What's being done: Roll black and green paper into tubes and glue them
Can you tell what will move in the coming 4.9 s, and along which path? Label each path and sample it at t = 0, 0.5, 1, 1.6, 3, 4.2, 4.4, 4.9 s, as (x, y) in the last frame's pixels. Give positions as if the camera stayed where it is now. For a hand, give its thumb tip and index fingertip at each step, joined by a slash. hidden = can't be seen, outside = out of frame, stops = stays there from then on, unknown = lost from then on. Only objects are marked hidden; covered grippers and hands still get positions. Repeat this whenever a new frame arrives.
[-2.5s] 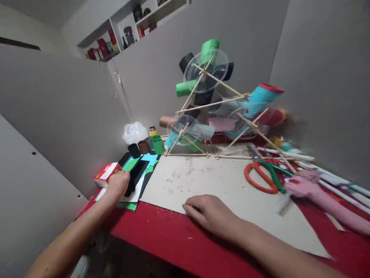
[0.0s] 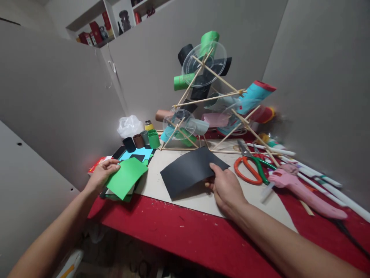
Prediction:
black paper sheet: (192, 171) (178, 192) (181, 202) (180, 195) (185, 183) (189, 182) stops
green paper sheet: (126, 178) (124, 168) stops
left hand: (122, 166)/(119, 164) (115, 166)/(113, 161) (181, 183)/(182, 184) (177, 177)/(181, 173) (185, 195)/(186, 196) (185, 192)/(184, 198) (184, 192)/(183, 197) (186, 190)/(183, 196)
right hand: (208, 163)/(209, 167) (189, 170)/(191, 176) (187, 171)/(189, 178) (198, 163)/(199, 169) (200, 199)/(199, 201) (203, 196)/(204, 203) (203, 195)/(206, 202) (207, 195)/(210, 200)

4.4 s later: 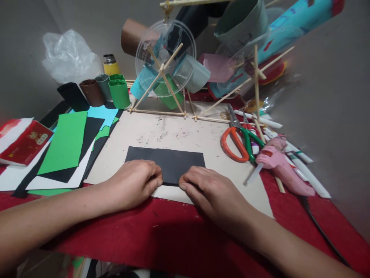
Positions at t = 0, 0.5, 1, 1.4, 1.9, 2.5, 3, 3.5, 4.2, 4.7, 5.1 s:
black paper sheet: (165, 165) (166, 165) (166, 166) (165, 166) (165, 167) (163, 165) (175, 170) (178, 165) (180, 165) stops
left hand: (156, 180)/(154, 189) (160, 177)/(155, 185) (160, 178)/(155, 184) (160, 179)/(155, 184) (158, 180)/(155, 185) (159, 180)/(156, 185) (147, 184)/(146, 189) (151, 182)/(152, 184) (153, 179)/(150, 186) (149, 176)/(141, 181) (147, 176)/(140, 180)
right hand: (182, 182)/(184, 191) (186, 180)/(189, 186) (196, 181)/(198, 182) (201, 181)/(199, 181) (209, 180)/(204, 179) (175, 191)/(170, 184) (184, 185)/(185, 193) (172, 184)/(173, 189) (171, 180)/(173, 189) (171, 179)/(174, 187) (175, 180)/(173, 181)

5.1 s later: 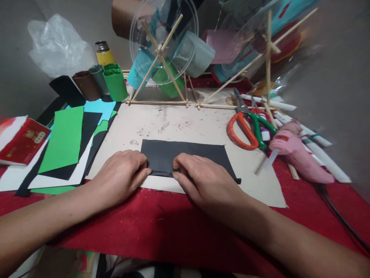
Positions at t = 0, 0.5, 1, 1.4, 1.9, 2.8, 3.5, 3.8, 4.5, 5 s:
black paper sheet: (185, 157) (187, 158) (188, 159) (187, 159) (183, 164) (185, 162) (184, 164) (185, 165) (183, 165) (181, 165)
left hand: (149, 170)/(142, 174) (137, 166)/(135, 170) (171, 212)/(172, 178) (171, 211)/(176, 177) (170, 213)/(176, 178) (152, 206)/(153, 174) (145, 207)/(142, 173) (158, 221)/(153, 174) (164, 194)/(168, 167) (181, 202)/(180, 209)
right hand: (178, 172)/(176, 173) (181, 173)/(174, 169) (180, 173)/(174, 167) (183, 170)/(185, 162) (179, 213)/(174, 187) (189, 214)/(183, 183) (205, 213)/(206, 180) (204, 212)/(202, 181) (201, 221)/(187, 194) (175, 257)/(162, 222)

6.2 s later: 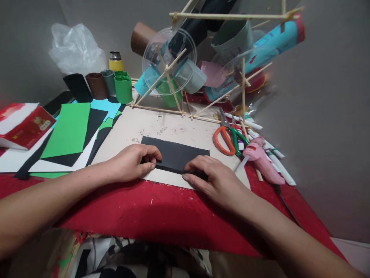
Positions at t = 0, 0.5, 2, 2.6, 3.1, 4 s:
black paper sheet: (175, 157) (173, 160) (175, 160) (175, 157) (166, 153) (164, 158)
left hand: (156, 165)/(160, 164) (158, 168)/(165, 165) (181, 231)/(174, 173) (146, 202)/(147, 160) (138, 192)/(131, 156) (163, 152)/(159, 146)
right hand: (187, 173)/(187, 175) (183, 183)/(178, 169) (183, 206)/(187, 174) (200, 206)/(203, 175) (205, 209)/(212, 177) (217, 138)/(210, 124)

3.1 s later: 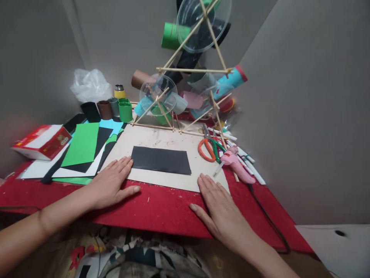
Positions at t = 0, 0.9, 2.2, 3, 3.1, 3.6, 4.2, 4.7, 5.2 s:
black paper sheet: (161, 160) (159, 164) (154, 170) (162, 159) (161, 160) stops
left hand: (139, 190)/(134, 163) (158, 160)/(155, 155) (153, 190)/(151, 184) (167, 172)/(164, 177) (168, 173)/(165, 178) (166, 172)/(166, 177) (166, 169)/(163, 175) (166, 169)/(162, 173) (166, 169)/(162, 171)
right hand: (192, 205)/(197, 179) (192, 147)/(188, 138) (177, 185)/(171, 186) (181, 175)/(175, 173) (181, 175)/(175, 174) (179, 173)/(178, 178) (182, 171)/(183, 179) (183, 172)/(186, 178) (187, 172)/(191, 175)

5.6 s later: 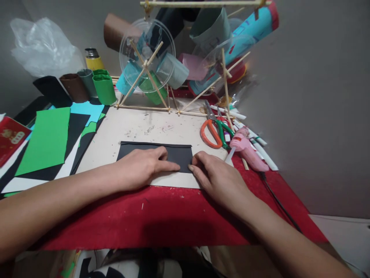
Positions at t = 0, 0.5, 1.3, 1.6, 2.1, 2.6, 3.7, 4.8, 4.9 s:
left hand: (162, 169)/(178, 169) (164, 174)/(178, 176) (142, 168)/(139, 173) (135, 165)/(135, 171) (136, 165)/(129, 171) (128, 164)/(122, 170) (136, 187)/(152, 172) (130, 182)/(138, 165) (123, 180)/(129, 163)
right hand: (192, 166)/(194, 168) (193, 182)/(187, 169) (173, 186)/(162, 171) (171, 185)/(160, 170) (170, 184)/(161, 171) (170, 184)/(161, 171) (171, 185)/(161, 171) (172, 186)/(165, 170) (172, 186)/(165, 170)

